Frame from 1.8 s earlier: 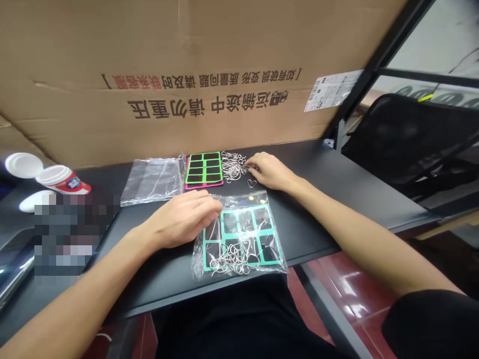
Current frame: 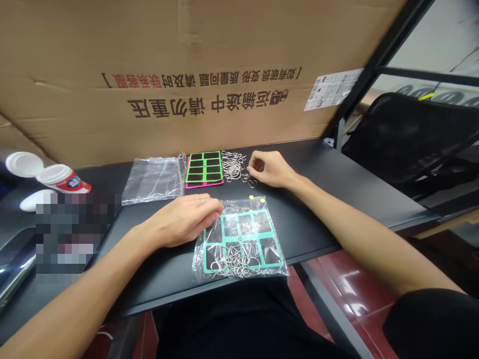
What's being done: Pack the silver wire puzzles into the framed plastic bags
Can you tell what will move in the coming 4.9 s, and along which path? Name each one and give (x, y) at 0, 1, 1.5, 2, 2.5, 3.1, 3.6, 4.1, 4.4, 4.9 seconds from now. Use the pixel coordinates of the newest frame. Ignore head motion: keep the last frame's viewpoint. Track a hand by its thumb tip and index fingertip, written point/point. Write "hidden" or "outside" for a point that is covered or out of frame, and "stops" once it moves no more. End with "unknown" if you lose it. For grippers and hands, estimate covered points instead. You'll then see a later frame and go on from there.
silver wire ring puzzle: (246, 176) (248, 181) (253, 174) (255, 164) (252, 171) (247, 201) (239, 208) stops
right hand: (251, 170)/(253, 170) (256, 181)/(250, 178) (257, 183)/(254, 183) (261, 170)/(258, 165) (255, 170)/(256, 168) (252, 198)/(245, 198) (251, 178)/(250, 177) (244, 184)/(242, 181) (250, 181)/(245, 181) (247, 178)/(248, 180)

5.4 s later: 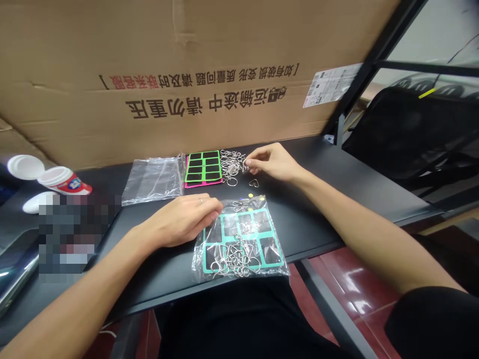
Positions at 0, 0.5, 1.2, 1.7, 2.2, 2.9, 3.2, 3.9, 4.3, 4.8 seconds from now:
clear plastic bag with teal grid frame: (239, 240) (240, 240) (243, 255) (243, 260) (242, 257) (241, 255) (239, 247) (238, 245) (238, 244) (234, 236)
silver wire ring puzzle: (238, 206) (238, 206) (240, 205) (240, 207) (242, 179) (241, 185) (235, 202) hidden hidden hidden
silver wire loop puzzle: hidden hidden hidden hidden hidden hidden hidden (239, 188) (243, 195) (291, 232)
left hand: (214, 214)/(216, 218) (214, 214)/(216, 217) (218, 226)/(220, 231) (219, 228)/(220, 233) (219, 224)/(219, 231) (219, 223)/(218, 228) (216, 217)/(218, 220) (216, 216)/(216, 221) (216, 216)/(216, 220) (210, 210)/(216, 214)
right hand: (243, 164)/(247, 166) (243, 165)/(245, 167) (248, 203)/(241, 195) (242, 211)/(240, 209) (244, 184)/(240, 180) (247, 175)/(238, 182) (241, 203)/(234, 199) (243, 190)/(237, 190) (246, 198)/(245, 199) (304, 263)/(285, 236)

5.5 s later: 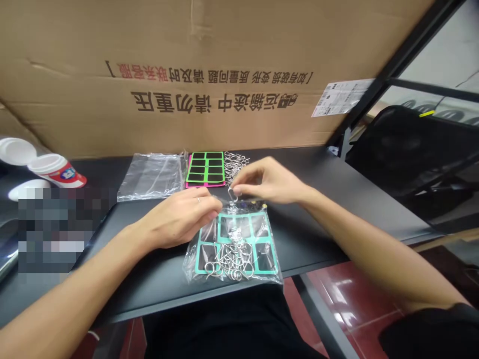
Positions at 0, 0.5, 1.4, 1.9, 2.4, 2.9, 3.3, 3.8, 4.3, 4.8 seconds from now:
clear plastic bag with teal grid frame: (234, 243) (234, 242) (238, 219) (236, 202) (256, 189) (286, 158) (281, 161) (290, 162) stops
green grid frame card: (206, 168) (206, 168) (206, 168) (206, 168) (206, 168) (206, 168) (206, 168) (205, 167) (202, 139) (182, 167)
clear plastic zip bag: (153, 177) (153, 177) (153, 177) (153, 177) (153, 177) (153, 177) (148, 173) (139, 172) (147, 180) (144, 179)
left hand: (212, 212)/(215, 216) (212, 213)/(214, 213) (208, 190)/(200, 171) (204, 185)/(202, 177) (203, 196)/(212, 181) (184, 184)/(179, 174) (178, 186)/(174, 172) (169, 181)/(167, 182) (160, 181)/(150, 179) (154, 185)/(151, 186)
right hand: (236, 195)/(235, 195) (261, 194)/(251, 187) (252, 186)/(253, 185) (254, 183)/(246, 178) (269, 175)/(263, 169) (297, 161)/(294, 158) (267, 157)/(265, 147) (205, 173)/(216, 152) (208, 137)/(219, 138) (193, 164)/(196, 160)

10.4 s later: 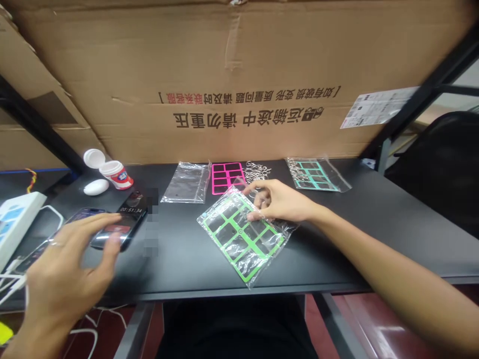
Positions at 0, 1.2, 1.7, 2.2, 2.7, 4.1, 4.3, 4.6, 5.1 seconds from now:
green grid frame card: (241, 234) (238, 259) (245, 257) (248, 253) (247, 252) (248, 251) (250, 252) (251, 254) (246, 233)
clear plastic zip bag: (245, 234) (238, 254) (245, 251) (248, 247) (246, 245) (248, 245) (249, 245) (250, 248) (245, 223)
heart-shaped silver wire puzzle: hidden (269, 191) (270, 193) (271, 198) (243, 269) (245, 270) (247, 271) (248, 275) hidden
tangled bunch of silver wire puzzles: hidden hidden hidden (256, 185) (256, 186) (273, 178) (274, 181) (248, 214) (244, 244)
right hand: (247, 223)/(243, 199) (280, 205)/(274, 197) (270, 199)/(273, 196) (269, 201)/(277, 196) (261, 188)/(257, 191) (280, 161)/(281, 158) (275, 163)/(272, 162) (251, 200)/(244, 201) (270, 192)/(269, 190)

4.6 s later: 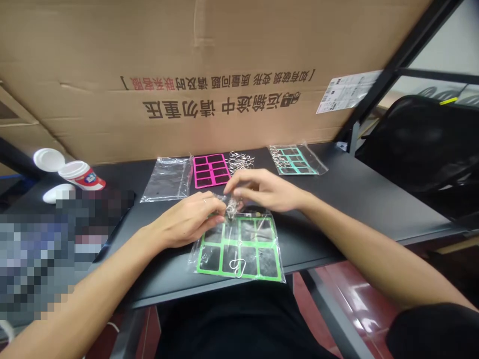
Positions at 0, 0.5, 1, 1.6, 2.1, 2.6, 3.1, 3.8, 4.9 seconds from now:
green grid frame card: (239, 245) (233, 226) (238, 246) (232, 222) (242, 248) stops
clear plastic zip bag: (237, 239) (230, 216) (236, 238) (230, 212) (241, 241) stops
tangled bunch of silver wire puzzles: (233, 206) (232, 237) (238, 262) (231, 236) (243, 261) stops
silver wire ring puzzle: hidden hidden hidden hidden hidden hidden (235, 180) (243, 192) hidden
left hand: (220, 217)/(220, 219) (209, 212)/(209, 215) (218, 217)/(220, 217) (211, 212)/(211, 214) (219, 218)/(219, 218) stops
right hand: (234, 192)/(228, 194) (254, 181)/(253, 180) (248, 175)/(248, 175) (257, 180)/(257, 178) (265, 192)/(267, 192) (249, 187)/(248, 185) (239, 186)/(237, 183) (249, 194)/(252, 195) (234, 181)/(231, 179)

